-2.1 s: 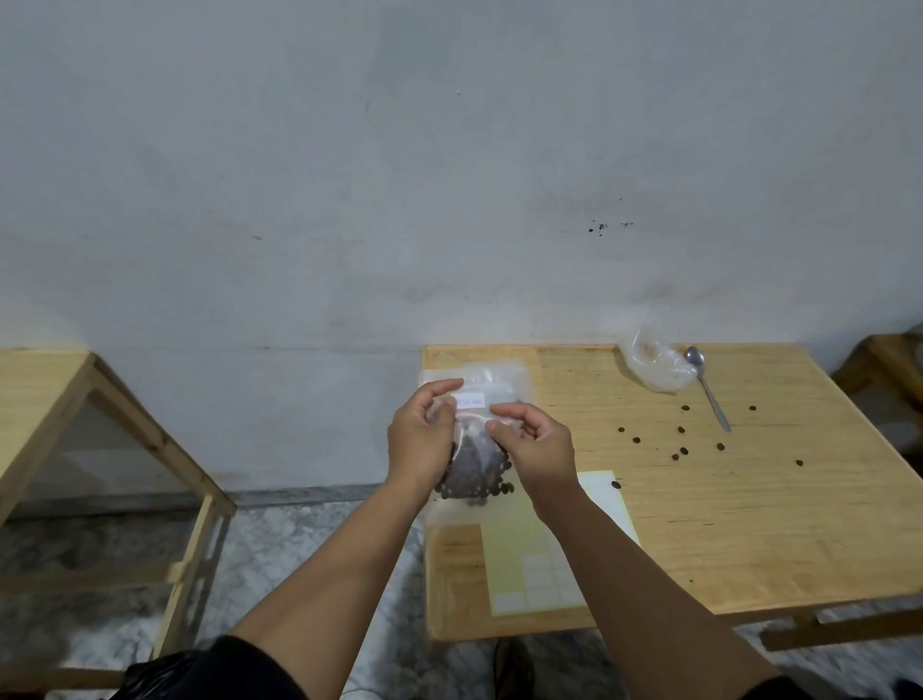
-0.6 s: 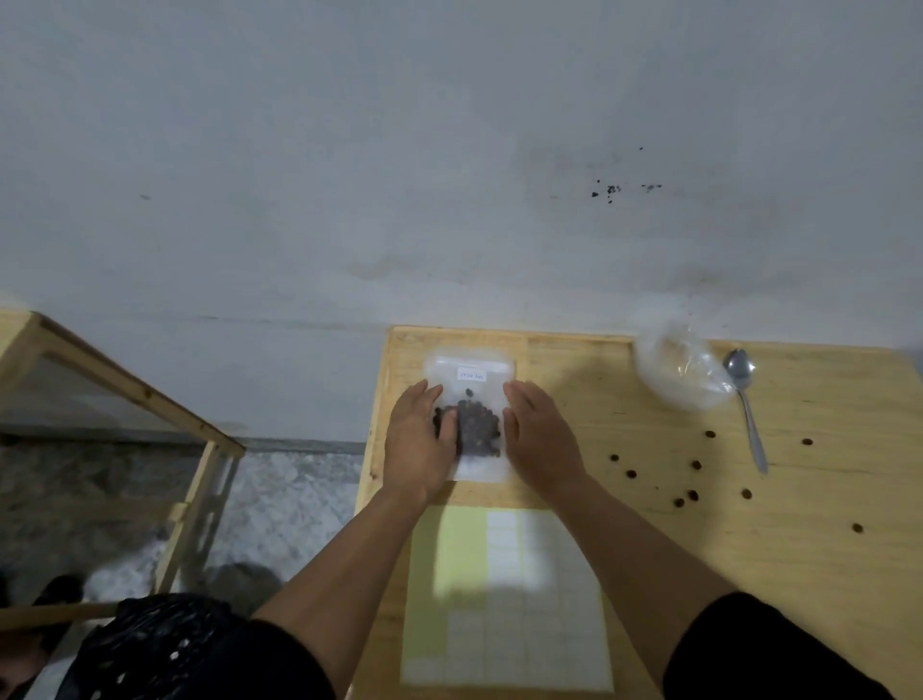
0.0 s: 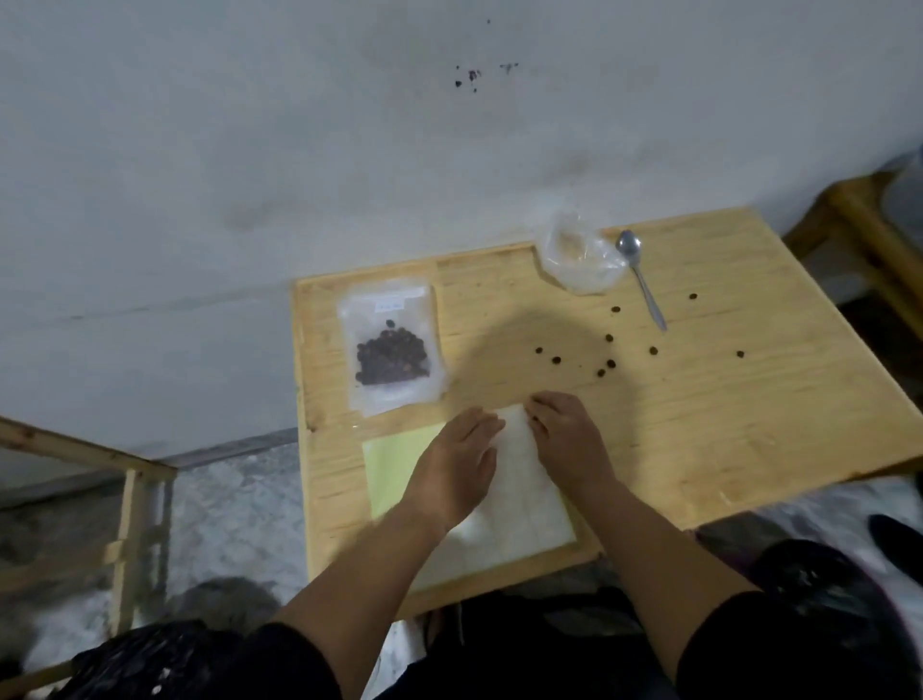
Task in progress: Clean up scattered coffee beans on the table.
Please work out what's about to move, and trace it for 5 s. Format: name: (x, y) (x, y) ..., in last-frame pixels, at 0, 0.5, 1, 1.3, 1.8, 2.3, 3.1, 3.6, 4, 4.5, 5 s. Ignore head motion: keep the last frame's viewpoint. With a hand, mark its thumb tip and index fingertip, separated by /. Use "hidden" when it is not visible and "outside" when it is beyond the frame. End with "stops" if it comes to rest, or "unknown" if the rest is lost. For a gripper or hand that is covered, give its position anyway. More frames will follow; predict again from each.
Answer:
coffee bean: (600, 372) (600, 372) (600, 372) (600, 372) (600, 372) (600, 372) (600, 372) (600, 372) (600, 372) (615, 388) hidden
left hand: (492, 447)/(497, 431) (507, 440)/(498, 398) (517, 366)/(507, 332) (519, 363)/(510, 332) (521, 362)/(510, 330) (522, 363)/(509, 330) (569, 357)/(560, 323) (575, 356)/(561, 323) (574, 357)/(561, 324) (572, 357)/(562, 324) (577, 338)/(566, 304)
right hand: (534, 428)/(531, 416) (563, 401)/(554, 392) (569, 352)/(570, 353) (555, 355)/(559, 349) (566, 339)/(551, 337) (537, 351)/(537, 344) (645, 361)/(631, 356) (610, 360)/(611, 356) (667, 374)/(654, 370) (621, 383)/(619, 379) (641, 351)/(639, 343)

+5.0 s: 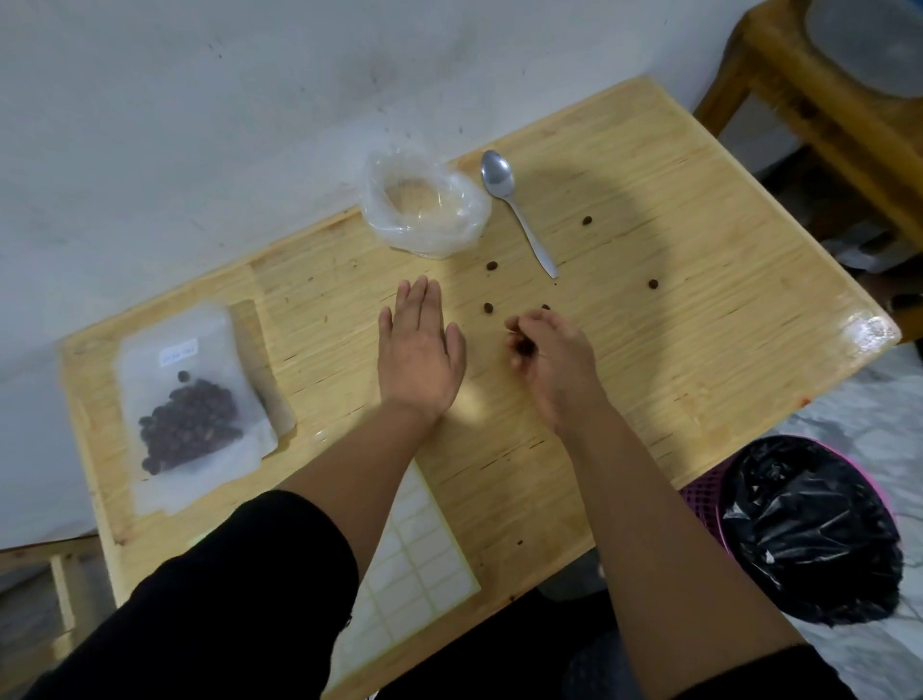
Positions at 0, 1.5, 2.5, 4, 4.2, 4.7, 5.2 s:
left hand: (447, 320)/(427, 278) (478, 303)/(455, 263) (480, 301)/(458, 264) (522, 281)/(507, 251) (523, 283)/(508, 251) (601, 329)/(604, 289) (635, 315)/(624, 270)
right hand: (522, 323)/(514, 316) (546, 308)/(545, 299) (491, 265)/(488, 260) (594, 214)/(595, 211) (589, 228)/(592, 235) (689, 303)/(686, 298) (648, 284)/(653, 273)

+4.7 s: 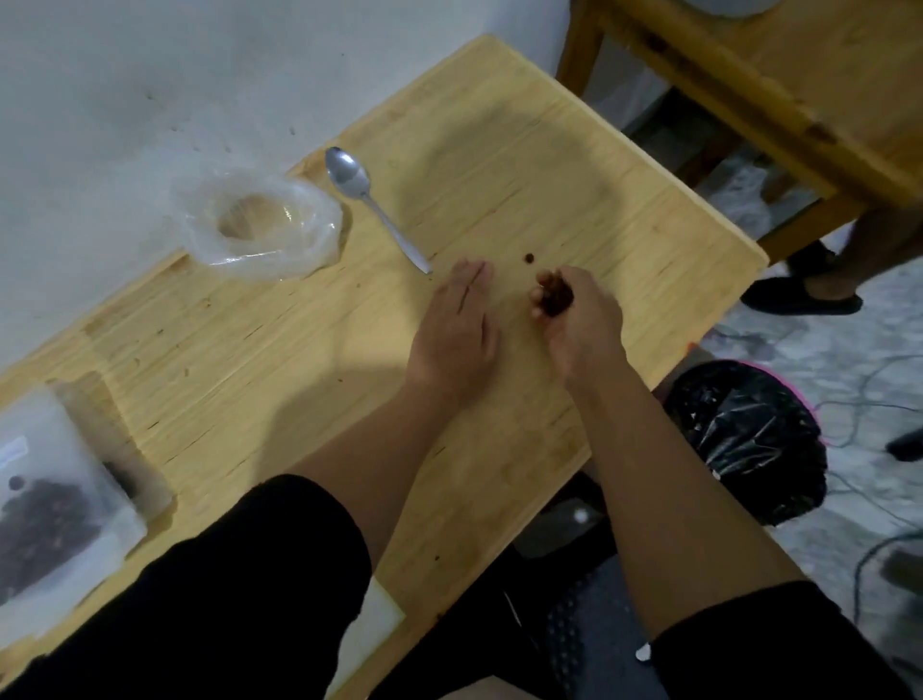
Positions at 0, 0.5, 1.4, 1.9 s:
left hand: (483, 317)/(480, 273) (512, 296)/(496, 249) (514, 291)/(499, 245) (581, 258)/(565, 213)
right hand: (559, 273)/(553, 270) (522, 259)/(528, 245) (529, 270)/(526, 271) (601, 229)/(600, 226)

